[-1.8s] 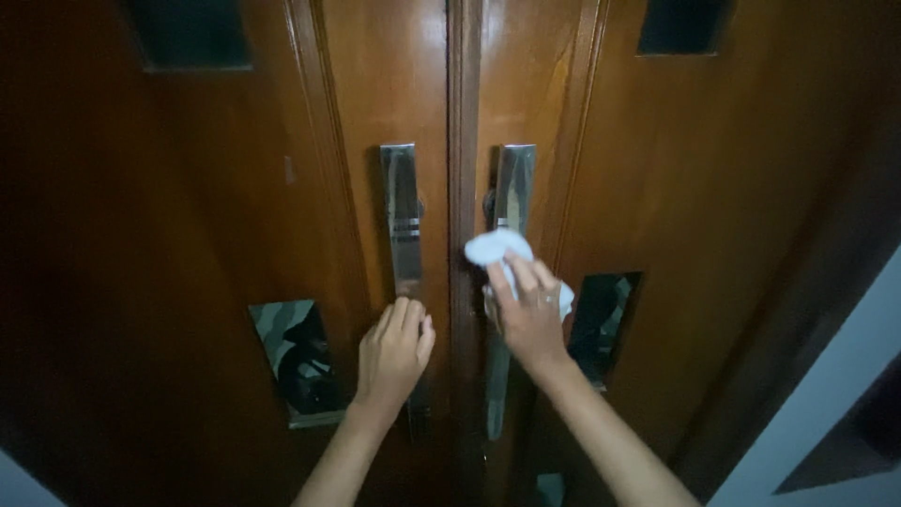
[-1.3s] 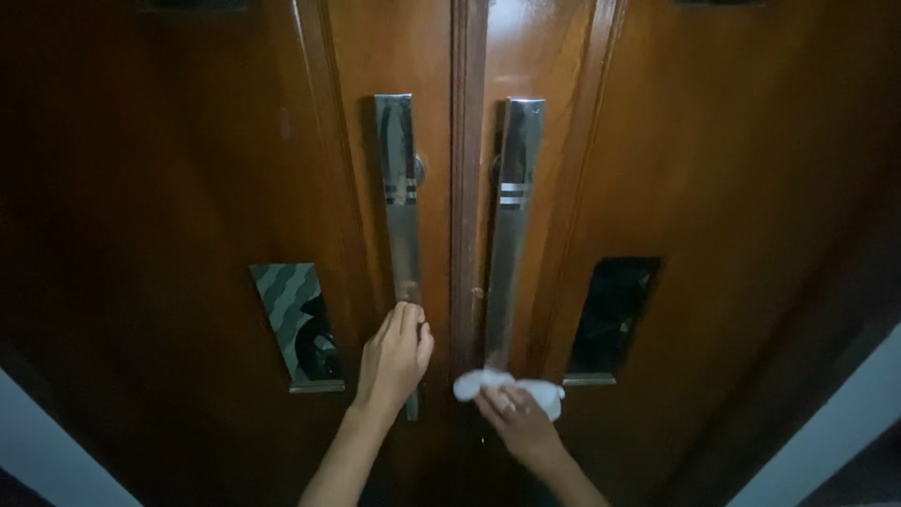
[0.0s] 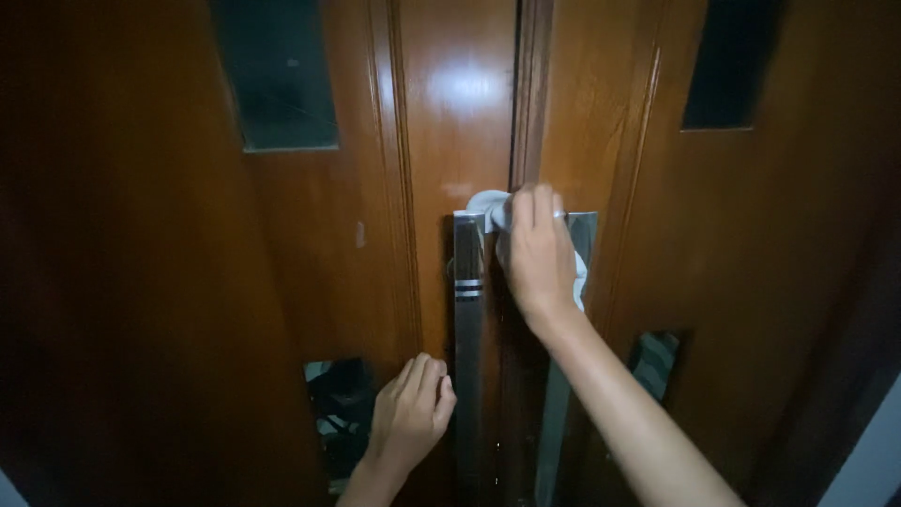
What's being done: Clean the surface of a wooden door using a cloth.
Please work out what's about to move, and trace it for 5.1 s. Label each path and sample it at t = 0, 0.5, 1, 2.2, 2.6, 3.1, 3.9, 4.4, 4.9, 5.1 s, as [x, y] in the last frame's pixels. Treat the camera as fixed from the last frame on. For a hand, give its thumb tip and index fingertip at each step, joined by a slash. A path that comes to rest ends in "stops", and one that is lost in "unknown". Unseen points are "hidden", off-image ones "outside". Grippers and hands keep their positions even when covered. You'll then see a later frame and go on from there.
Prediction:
white cleaning cloth: [524, 237] [524, 410] [524, 477] [485, 344] [508, 416] [501, 195] [553, 409] [571, 455] [605, 260] [543, 361]
left hand: [444, 376]/[441, 376] [446, 386]/[441, 384] [443, 399]/[436, 399] [433, 367]/[428, 365] [431, 375]/[425, 377] [446, 349]/[442, 348] [467, 410]/[462, 404] [459, 420]/[452, 418] [457, 381]/[450, 386] [452, 398]/[444, 399]
right hand: [519, 227]/[516, 200] [508, 410]/[495, 388] outside/[468, 503] [486, 391]/[473, 366] [513, 454]/[497, 450] [496, 225]/[474, 192] [549, 440]/[542, 410] [562, 483]/[554, 456] [598, 292]/[617, 244] [542, 390]/[521, 371]

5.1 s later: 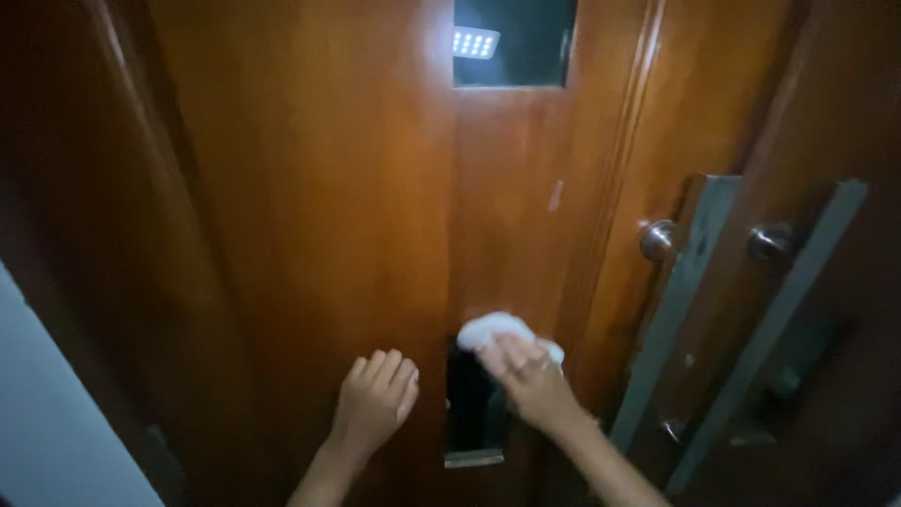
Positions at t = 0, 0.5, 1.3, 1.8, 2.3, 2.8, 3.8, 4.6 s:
white cleaning cloth: [507, 339] [491, 438] [471, 438] [544, 261] [572, 178] [520, 295] [514, 142] [542, 142]
left hand: [413, 375]/[405, 376] [411, 390]/[404, 389] [401, 383]/[394, 380] [397, 310]/[389, 311] [400, 281]/[389, 285] [397, 279]/[387, 279] [378, 253]/[373, 258] [360, 171]/[351, 177]
right hand: [505, 369]/[483, 349] [486, 472]/[474, 457] [476, 469]/[459, 465] [567, 294]/[541, 267] [537, 213]/[546, 172] [520, 317]/[502, 298] [493, 169]/[486, 112] [536, 142]/[549, 85]

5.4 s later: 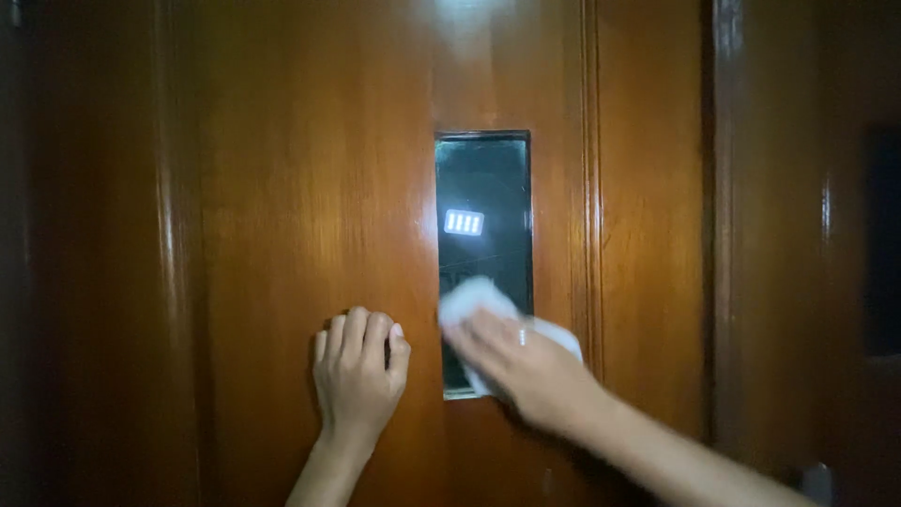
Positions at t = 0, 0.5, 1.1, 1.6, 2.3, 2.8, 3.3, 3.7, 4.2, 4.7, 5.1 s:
white cleaning cloth: [496, 330] [567, 166] [631, 320] [547, 95] [472, 98] [496, 222] [444, 214] [581, 133] [432, 181] [474, 416] [474, 309]
left hand: [396, 328]/[386, 332] [381, 336]/[370, 341] [407, 321]/[400, 329] [382, 286]/[378, 298] [350, 277]/[348, 288] [317, 309]/[305, 317] [339, 305]/[326, 308] [366, 315]/[355, 321] [374, 334]/[365, 340] [372, 415]/[364, 420] [386, 442]/[377, 453]
right hand: [494, 368]/[453, 325] [555, 193]/[533, 147] [636, 324]/[624, 271] [514, 99]/[508, 46] [437, 106]/[428, 57] [490, 254]/[463, 200] [421, 238]/[390, 192] [558, 131]/[562, 82] [401, 211]/[379, 164] [449, 461]/[407, 427] [433, 339]/[415, 293]

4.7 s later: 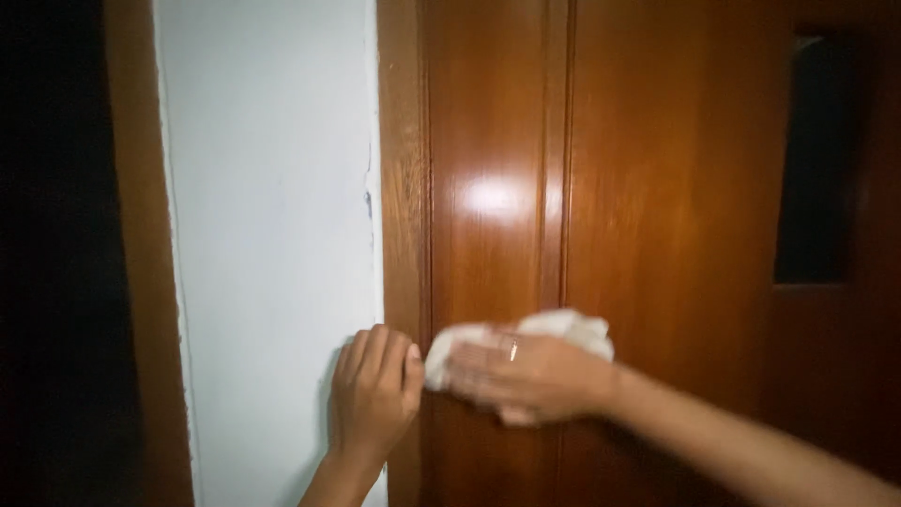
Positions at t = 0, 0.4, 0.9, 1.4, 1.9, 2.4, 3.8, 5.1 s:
white cleaning cloth: [515, 352] [517, 241] [503, 490] [533, 483] [541, 329] [521, 331] [549, 352] outside
left hand: [412, 347]/[404, 352] [426, 373]/[417, 383] [422, 450]/[412, 457] [420, 487]/[409, 494] [425, 440]/[416, 448] [399, 467]/[392, 475] outside outside
right hand: [489, 395]/[447, 359] [472, 273]/[454, 223] outside outside [528, 347]/[519, 311] [486, 382]/[453, 351] [512, 389]/[488, 346] outside

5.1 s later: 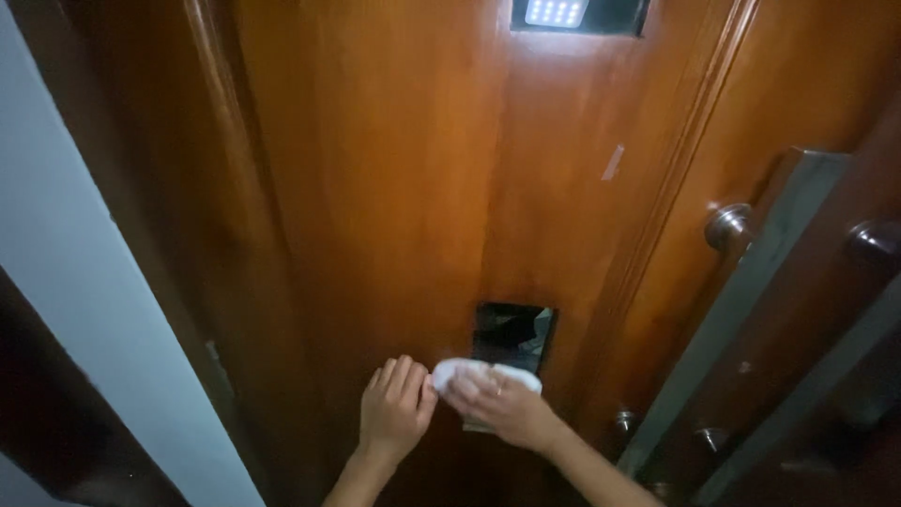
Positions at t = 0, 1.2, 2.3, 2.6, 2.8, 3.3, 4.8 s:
white cleaning cloth: [486, 379] [540, 278] [568, 311] [700, 166] [639, 142] [679, 134] [539, 186]
left hand: [429, 377]/[420, 380] [449, 302]/[444, 300] [478, 244]/[469, 248] [432, 224]/[424, 228] [436, 225]/[429, 233] [427, 222]/[421, 225] [425, 207]/[419, 206]
right hand: [476, 407]/[447, 390] [507, 296]/[496, 266] [546, 350]/[522, 324] [654, 181]/[678, 133] [592, 149]/[611, 105] [627, 151]/[658, 107] [515, 230]/[490, 195]

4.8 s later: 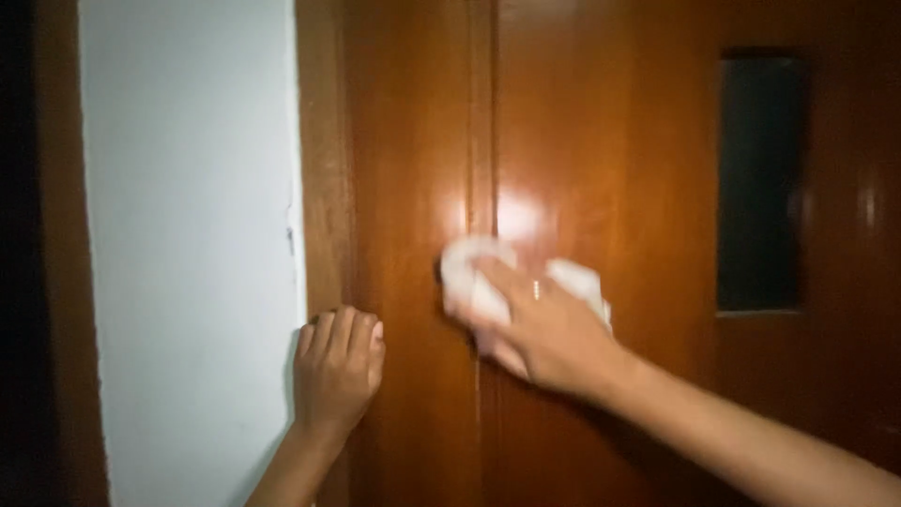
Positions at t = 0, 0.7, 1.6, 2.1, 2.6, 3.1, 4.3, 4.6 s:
white cleaning cloth: [512, 292] [578, 78] [567, 268] [558, 83] [599, 178] [584, 337] [547, 445] outside
left hand: [376, 328]/[368, 327] [436, 294]/[428, 300] [464, 245]/[456, 245] [465, 264]/[456, 262] [454, 278]/[446, 276] [474, 377]/[466, 377] outside outside
right hand: [490, 350]/[455, 306] [532, 99]/[558, 36] [586, 304]/[552, 260] [554, 111]/[549, 53] [592, 198]/[617, 150] [566, 367]/[570, 316] [541, 488]/[502, 461] outside

